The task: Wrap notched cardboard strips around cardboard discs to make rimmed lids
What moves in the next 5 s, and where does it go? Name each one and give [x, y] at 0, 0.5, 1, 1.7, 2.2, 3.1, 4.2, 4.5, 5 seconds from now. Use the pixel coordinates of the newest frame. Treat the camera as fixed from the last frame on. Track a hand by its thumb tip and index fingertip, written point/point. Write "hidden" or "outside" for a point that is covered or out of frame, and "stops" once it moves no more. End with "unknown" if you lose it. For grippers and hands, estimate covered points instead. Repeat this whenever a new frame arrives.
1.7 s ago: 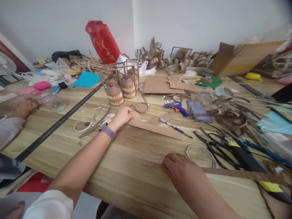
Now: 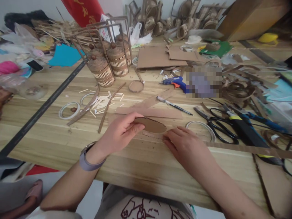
round cardboard disc: [151, 125] [154, 133] [154, 134] [155, 136] [155, 136] [158, 136] [158, 135] [166, 127] [164, 130]
long notched cardboard strip: [233, 147] [233, 147] [233, 147] [233, 147] [233, 147] [215, 148] [216, 143] [225, 167] [229, 170]
left hand: [143, 124]/[145, 122] [148, 132]/[152, 132] [150, 133]/[153, 132] [148, 135]/[151, 138] [149, 136]/[152, 139] [145, 137]/[144, 139] [148, 139]/[148, 137] [153, 128]/[154, 121] [158, 129]/[154, 129]
right hand: [166, 136]/[165, 140] [166, 138]/[167, 144] [167, 138]/[167, 145] [184, 129]/[176, 122] [162, 136]/[158, 121] [164, 135]/[162, 137] [165, 135]/[163, 137] [169, 128]/[170, 130] [167, 133]/[164, 127]

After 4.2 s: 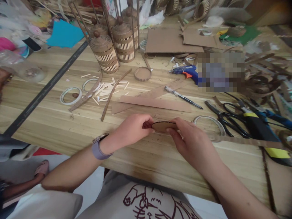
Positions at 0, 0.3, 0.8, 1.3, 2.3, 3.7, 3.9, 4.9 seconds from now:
round cardboard disc: [164, 127] [176, 119] [173, 122] [171, 121] [154, 102] [164, 117] [166, 120] [179, 122]
long notched cardboard strip: [230, 140] [240, 165] [243, 168] [235, 161] [226, 128] [235, 114] [240, 116] [242, 136]
left hand: [153, 130]/[154, 128] [162, 119]/[162, 112] [168, 121]/[162, 120] [168, 122]/[163, 126] [155, 105]/[149, 115] [157, 118]/[152, 125] [158, 121]/[151, 128] [161, 117]/[162, 121]
right hand: [172, 127]/[170, 130] [179, 120]/[179, 122] [176, 125]/[173, 119] [178, 123]/[177, 109] [174, 122]/[174, 121] [172, 125]/[173, 129] [171, 127]/[174, 135] [176, 122]/[173, 130]

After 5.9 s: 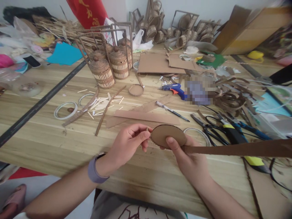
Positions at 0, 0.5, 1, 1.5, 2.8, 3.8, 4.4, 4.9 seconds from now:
round cardboard disc: [168, 136] [168, 137] [166, 138] [168, 137] [170, 141] [169, 141] [164, 139] [152, 133]
long notched cardboard strip: [224, 150] [223, 150] [216, 146] [224, 140] [229, 159] [229, 158] [224, 160] [199, 133]
left hand: [150, 130]/[152, 132] [152, 133]/[152, 134] [154, 139]/[150, 142] [155, 136]/[153, 137] [155, 135]/[152, 137] [153, 136]/[153, 137] [165, 142]/[161, 135] [160, 134]/[157, 128]
right hand: [166, 135]/[162, 141] [166, 137]/[163, 143] [164, 138]/[164, 144] [165, 137]/[162, 145] [166, 142]/[156, 138] [164, 140]/[156, 138] [162, 139]/[154, 139] [165, 144]/[161, 124]

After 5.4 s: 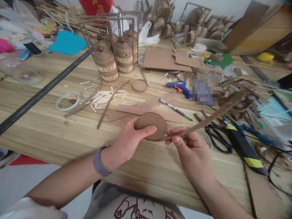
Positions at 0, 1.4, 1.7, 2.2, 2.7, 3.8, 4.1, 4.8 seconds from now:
round cardboard disc: [152, 126] [154, 134] [153, 133] [152, 132] [152, 133] [152, 137] [151, 138] [154, 140]
long notched cardboard strip: [194, 128] [177, 132] [175, 133] [174, 133] [173, 134] [167, 138] [165, 139] [166, 143]
left hand: [159, 127]/[155, 122] [160, 136]/[154, 128] [160, 136]/[153, 124] [162, 133]/[160, 126] [162, 135]/[159, 131] [158, 140]/[150, 128] [156, 141]/[153, 136] [160, 141]/[159, 139]
right hand: [171, 135]/[171, 133] [162, 140]/[163, 145] [162, 141]/[161, 142] [172, 134]/[171, 131] [172, 135]/[171, 132] [165, 140]/[163, 139] [162, 142]/[161, 141] [166, 137]/[163, 133]

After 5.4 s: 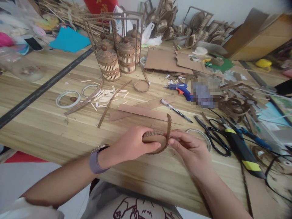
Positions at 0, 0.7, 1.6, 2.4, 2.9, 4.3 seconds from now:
round cardboard disc: [154, 143] [153, 144] [152, 151] [154, 144] [153, 146] [157, 150]
long notched cardboard strip: [165, 147] [163, 149] [161, 159] [144, 151] [143, 152] [168, 151]
left hand: [160, 144]/[159, 143] [157, 146]/[160, 144] [156, 154]/[150, 154] [159, 128]/[170, 133] [160, 129]/[167, 134] [163, 161]/[173, 143]
right hand: [167, 140]/[164, 137] [165, 142]/[160, 139] [159, 144]/[157, 144] [167, 138]/[164, 136] [165, 139]/[165, 141] [179, 136]/[175, 139]

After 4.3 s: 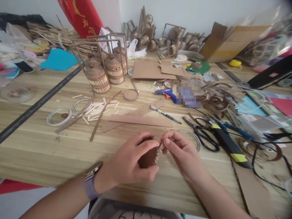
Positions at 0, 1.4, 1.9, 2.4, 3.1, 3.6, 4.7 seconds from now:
round cardboard disc: [147, 155] [144, 145] [144, 146] [145, 150] [146, 162] [146, 163] [146, 154]
long notched cardboard strip: [157, 155] [152, 143] [152, 144] [154, 150] [157, 165] [156, 164] [156, 154]
black-handled scissors: [199, 130] [208, 132] [194, 162] [177, 167] [178, 168] [178, 165] [177, 163]
left hand: [154, 166]/[162, 146] [151, 150]/[157, 141] [150, 152]/[157, 139] [153, 156]/[158, 141] [152, 173]/[162, 148] [154, 174]/[163, 148] [154, 162]/[161, 148]
right hand: [164, 139]/[163, 142] [215, 143]/[210, 133] [181, 172]/[182, 150] [167, 175]/[167, 147] [170, 176]/[170, 149] [173, 172]/[171, 149] [171, 169]/[173, 154]

